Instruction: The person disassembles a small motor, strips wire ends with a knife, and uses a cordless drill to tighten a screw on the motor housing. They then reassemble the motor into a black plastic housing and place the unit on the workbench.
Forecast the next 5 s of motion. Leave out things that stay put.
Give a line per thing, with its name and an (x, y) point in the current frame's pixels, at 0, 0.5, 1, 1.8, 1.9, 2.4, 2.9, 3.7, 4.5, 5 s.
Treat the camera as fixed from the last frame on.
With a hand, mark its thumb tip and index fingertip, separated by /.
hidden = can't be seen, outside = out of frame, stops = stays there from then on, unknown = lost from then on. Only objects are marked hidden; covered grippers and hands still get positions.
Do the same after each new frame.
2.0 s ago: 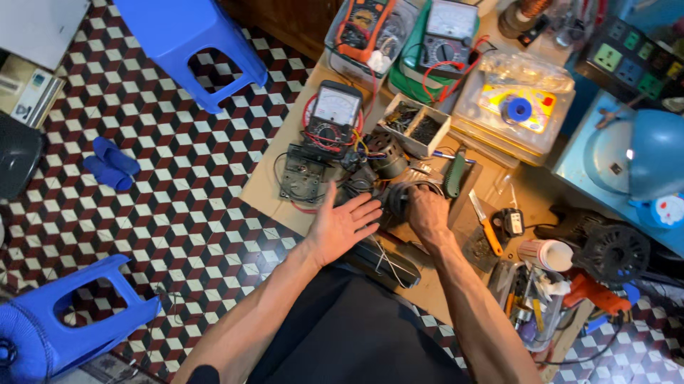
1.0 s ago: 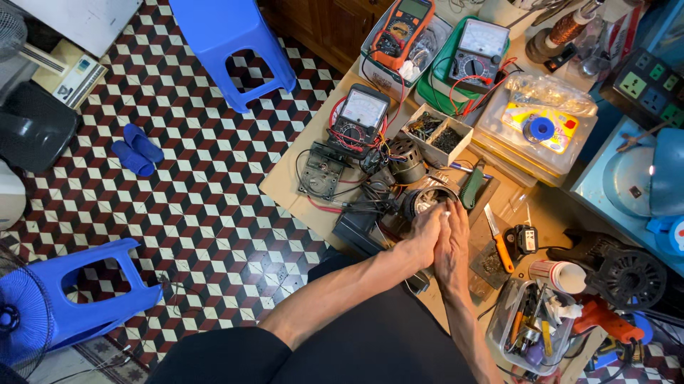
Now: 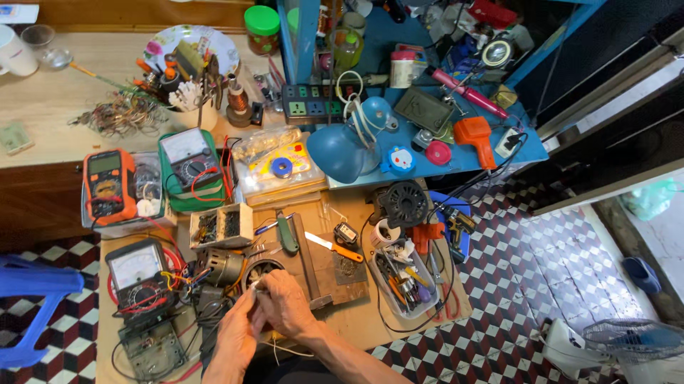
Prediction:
gray rectangular plastic cover: (423, 110) (423, 110) (423, 110) (421, 114) (423, 116) (421, 120) (394, 135) stops
left hand: (249, 291)/(256, 284) (264, 285)/(259, 278) (266, 279)/(260, 268) (338, 255)/(336, 242) (348, 250)/(346, 237) (364, 252)/(360, 238) (368, 256)/(365, 244) (344, 238)/(347, 242) (303, 233)/(323, 219) (289, 221)/(327, 218)
right hand: (261, 296)/(261, 288) (346, 272)/(354, 257) (448, 134)/(445, 138) (440, 122)/(438, 126) (443, 124)/(441, 128) (439, 133)/(438, 138) (406, 154)/(402, 159) (397, 209)/(390, 219) (343, 216)/(323, 224) (315, 236)/(322, 207)

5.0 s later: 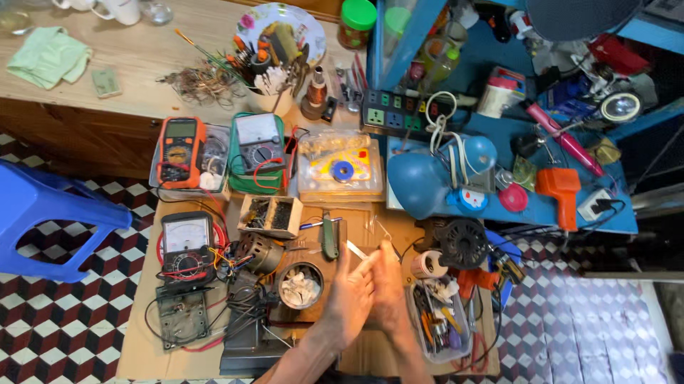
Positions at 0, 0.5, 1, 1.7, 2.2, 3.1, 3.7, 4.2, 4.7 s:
small green circuit board: (524, 173) (524, 173) (524, 173) (524, 173) (524, 173) (524, 173) (518, 180) (533, 182) (555, 210)
left hand: (346, 248)/(382, 250) (319, 254)/(371, 253) (302, 270)/(338, 260) (351, 280)/(347, 275) (358, 287)/(351, 281) (376, 292)/(370, 289) (371, 293)/(365, 290) (376, 294)/(371, 290) (394, 292)/(389, 286)
right hand: (368, 271)/(382, 239) (471, 274)/(420, 257) (456, 277)/(413, 269) (505, 271)/(492, 266) (548, 224)/(578, 223) (556, 212)/(587, 207) (518, 192)/(516, 191) (531, 199)/(528, 195) (552, 234)/(546, 226)

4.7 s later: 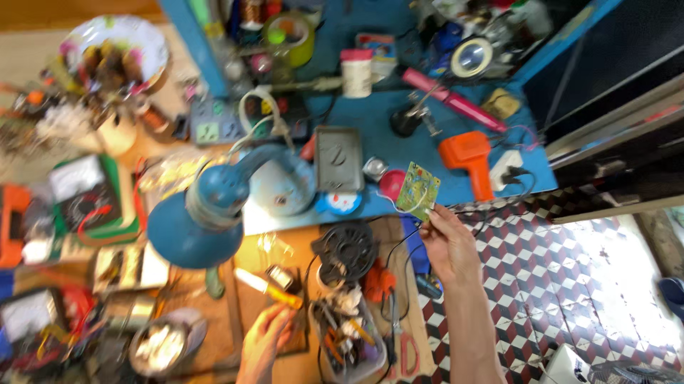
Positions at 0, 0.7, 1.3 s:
small green circuit board: (418, 192) (256, 312) (225, 314)
left hand: (284, 314)/(286, 305) (257, 338)/(262, 313) (218, 321)/(229, 303)
right hand: (436, 215)/(434, 205) (287, 327)/(289, 314) (256, 330)/(266, 316)

